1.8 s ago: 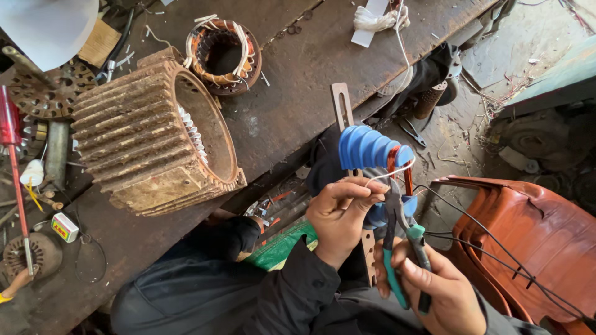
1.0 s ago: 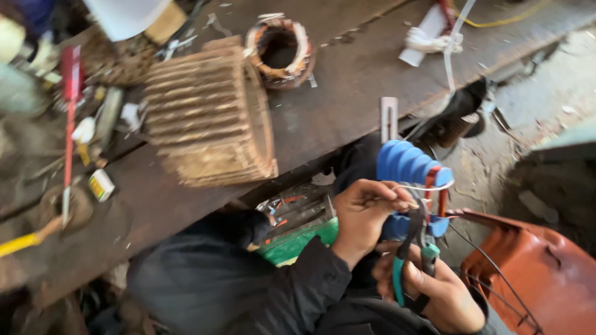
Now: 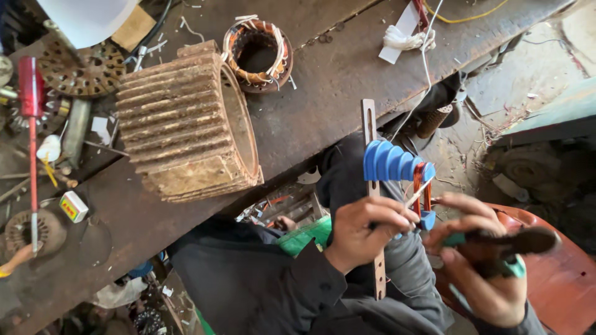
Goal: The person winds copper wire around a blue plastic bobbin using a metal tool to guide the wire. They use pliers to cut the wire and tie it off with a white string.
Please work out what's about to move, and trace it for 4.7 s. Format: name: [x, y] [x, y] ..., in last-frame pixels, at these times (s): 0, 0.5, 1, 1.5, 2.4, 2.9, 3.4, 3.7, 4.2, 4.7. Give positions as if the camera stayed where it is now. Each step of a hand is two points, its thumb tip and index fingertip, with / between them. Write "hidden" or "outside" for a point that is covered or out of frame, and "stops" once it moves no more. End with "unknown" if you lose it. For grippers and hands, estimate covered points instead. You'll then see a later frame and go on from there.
blue stepped bobbin on a slotted metal bar: [389, 167] [389, 167] [389, 167] [370, 181] [384, 259] [387, 300] [382, 275] [378, 281] [374, 271] [361, 246]
pliers with green and black handles: [498, 249] [529, 209] [464, 79] outside [398, 84] stops
copper wire: [419, 179] [419, 179] [419, 179] [396, 189] [439, 312] [427, 315] [425, 301] [424, 294] [427, 246] [425, 203]
short white string: [417, 194] [409, 198] [409, 198] [394, 216] outside outside outside outside outside outside
left hand: [404, 223]/[401, 221] [370, 198]/[361, 182] [345, 151]/[343, 133] [336, 130]/[346, 106] [350, 286]/[335, 179] outside/[339, 251] [354, 300]/[335, 213] [335, 290]/[316, 215] [313, 297]/[292, 200] [245, 277]/[216, 177]
right hand: [450, 257]/[456, 230] [438, 231]/[436, 209] [339, 210]/[333, 183] [436, 16]/outside [457, 266]/[426, 191] [429, 299]/[427, 274] [398, 330]/[403, 302] [401, 244]/[413, 239] [405, 210]/[400, 204] [427, 244]/[426, 218]

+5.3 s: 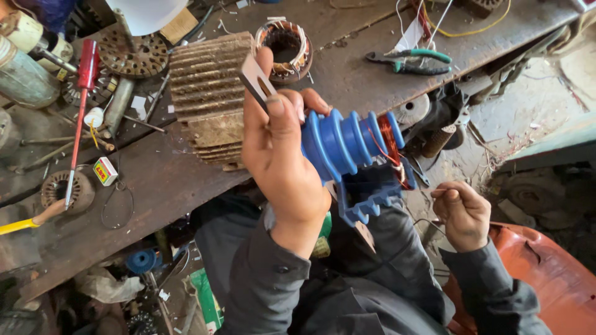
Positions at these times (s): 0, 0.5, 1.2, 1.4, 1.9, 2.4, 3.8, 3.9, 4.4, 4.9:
blue stepped bobbin on a slotted metal bar: [343, 147] [382, 189] [385, 199] [373, 178] [370, 162] [385, 135] [453, 235] [424, 223] [364, 197] [364, 188]
copper wire: [387, 138] [430, 193] [438, 207] [420, 178] [414, 155] [419, 124] [476, 233] [456, 223] [407, 201] [405, 190]
short white string: [399, 172] [432, 236] [427, 237] [413, 209] [404, 187] [420, 156] hidden hidden [411, 228] [409, 217]
left hand: [274, 102]/[268, 60] [313, 139]/[316, 81] [334, 167]/[326, 108] [321, 153]/[306, 102] [325, 140]/[293, 94] [346, 105]/[313, 68] [432, 240]/[441, 204] [410, 229]/[405, 197] [349, 223]/[365, 169] [348, 207]/[359, 160]
right hand: [451, 189]/[439, 191] [431, 164]/[402, 156] [409, 188]/[397, 183] [415, 193]/[400, 181] [399, 206]/[395, 198] [399, 242]/[401, 208] [452, 152]/[442, 151] [424, 162]/[416, 161] [403, 170]/[395, 159] [425, 244]/[429, 234]

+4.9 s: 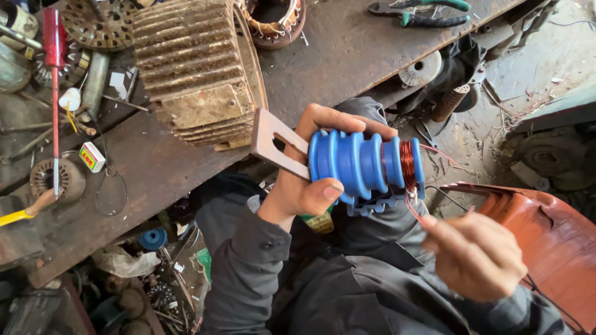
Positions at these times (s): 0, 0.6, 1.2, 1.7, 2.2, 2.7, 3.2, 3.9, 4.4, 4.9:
blue stepped bobbin on a slotted metal bar: [359, 166] [365, 169] [356, 174] [363, 188] [366, 187] [355, 199] [346, 173] outside outside outside
copper wire: [407, 164] [413, 169] [400, 174] [413, 188] [417, 186] [412, 190] [401, 167] outside outside [384, 5]
short white string: [411, 195] [413, 199] [416, 202] [415, 210] [414, 219] [413, 228] [388, 206] [371, 9] [370, 15] [369, 22]
left hand: [341, 188]/[352, 133] [351, 193]/[360, 138] [337, 194]/[355, 140] [345, 217]/[359, 152] [347, 216]/[360, 156] [336, 221]/[352, 158] [297, 144]/[324, 142] outside outside outside
right hand: [430, 221]/[434, 210] [438, 153]/[436, 144] [413, 226]/[417, 221] [432, 184]/[433, 178] [412, 244]/[430, 211] [403, 174]/[394, 150] [401, 191]/[401, 180] [361, 49]/[365, 54] [364, 72]/[366, 63] outside

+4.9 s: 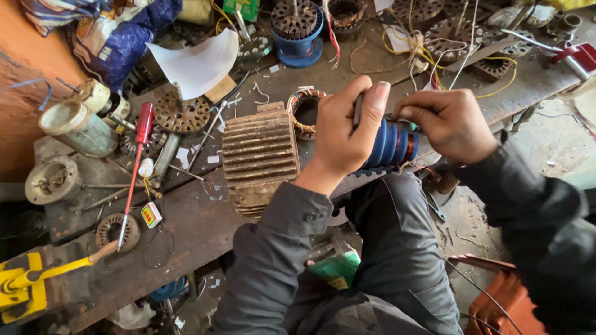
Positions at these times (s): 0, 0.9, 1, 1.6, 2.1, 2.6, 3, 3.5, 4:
blue stepped bobbin on a slotted metal bar: [389, 147] [397, 126] [396, 125] [389, 128] [397, 133] [376, 134] [388, 141] [386, 135] [395, 140]
copper wire: [410, 146] [413, 122] [412, 122] [411, 128] [414, 131] [403, 131] [410, 140] [405, 132] [418, 137]
short white string: [402, 167] [407, 147] [406, 147] [399, 152] [404, 156] [396, 155] [402, 165] [397, 156] [404, 163]
left hand: [384, 85]/[373, 108] [382, 55]/[375, 73] [380, 54]/[374, 73] [379, 58]/[375, 77] [386, 67]/[380, 85] [353, 71]/[355, 90] [379, 79]/[373, 97] [367, 74]/[365, 94] [384, 80]/[377, 101]
right hand: [409, 109]/[402, 110] [387, 183]/[386, 181] [402, 187]/[400, 183] [386, 143]/[384, 140] [439, 118]/[430, 119] [388, 184]/[387, 186] [428, 88]/[423, 91] [407, 202]/[403, 194] [390, 172]/[389, 174]

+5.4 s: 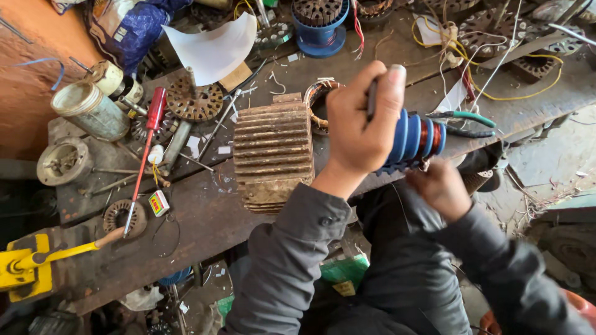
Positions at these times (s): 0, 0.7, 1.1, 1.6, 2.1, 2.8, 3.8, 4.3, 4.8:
blue stepped bobbin on a slotted metal bar: [410, 139] [424, 137] [420, 139] [418, 128] [429, 137] [428, 140] [441, 144] [437, 145] [433, 152]
copper wire: [433, 137] [444, 135] [437, 138] [440, 129] [445, 137] [444, 139] [454, 142] [447, 141] [446, 149]
short white string: [425, 165] [428, 162] [428, 165] [436, 154] [435, 163] [441, 168] [445, 169] [441, 170] [440, 166]
left hand: [398, 72]/[390, 98] [421, 72]/[410, 99] [416, 76]/[404, 100] [400, 65]/[389, 99] [426, 75]/[413, 100] [423, 76]/[410, 99] [442, 80]/[422, 107] [437, 82]/[422, 104] [438, 92]/[423, 111]
right hand: [403, 168]/[396, 155] [406, 151]/[403, 145] [469, 125]/[461, 120] [432, 205]/[432, 198] [404, 158]/[402, 152] [416, 154]/[411, 146] [467, 191]/[461, 186] [405, 191]/[406, 192] [426, 151]/[417, 132]

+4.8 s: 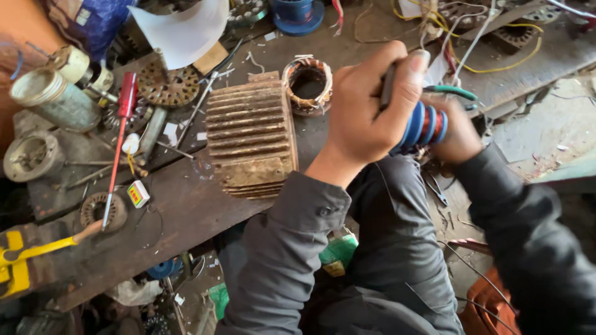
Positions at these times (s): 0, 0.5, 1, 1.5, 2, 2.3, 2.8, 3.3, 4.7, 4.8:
blue stepped bobbin on a slotted metal bar: [417, 127] [430, 133] [407, 108] [417, 112] [438, 116] [433, 122] [423, 137] [416, 118] [423, 111] [424, 120]
copper wire: [434, 126] [446, 130] [426, 104] [438, 108] [447, 111] [442, 120] [438, 135] [434, 115] [437, 107] [440, 116]
short white string: [424, 141] [423, 137] [421, 132] [422, 140] [431, 146] [436, 150] hidden hidden hidden hidden
left hand: [421, 61]/[407, 84] [442, 64]/[420, 89] [390, 37]/[380, 75] [426, 35]/[405, 68] [439, 48]/[416, 80] [437, 55]/[416, 81] [424, 74]/[406, 96] [407, 51]/[391, 83] [412, 48]/[395, 81] [425, 54]/[406, 84]
right hand: [416, 131]/[407, 111] [466, 112]/[462, 106] [434, 193]/[427, 191] [408, 141]/[406, 122] [469, 77]/[464, 77] [411, 143]/[404, 134] [455, 83]/[451, 79] [436, 194]/[433, 186] [449, 188]/[443, 184] [471, 137]/[459, 130]

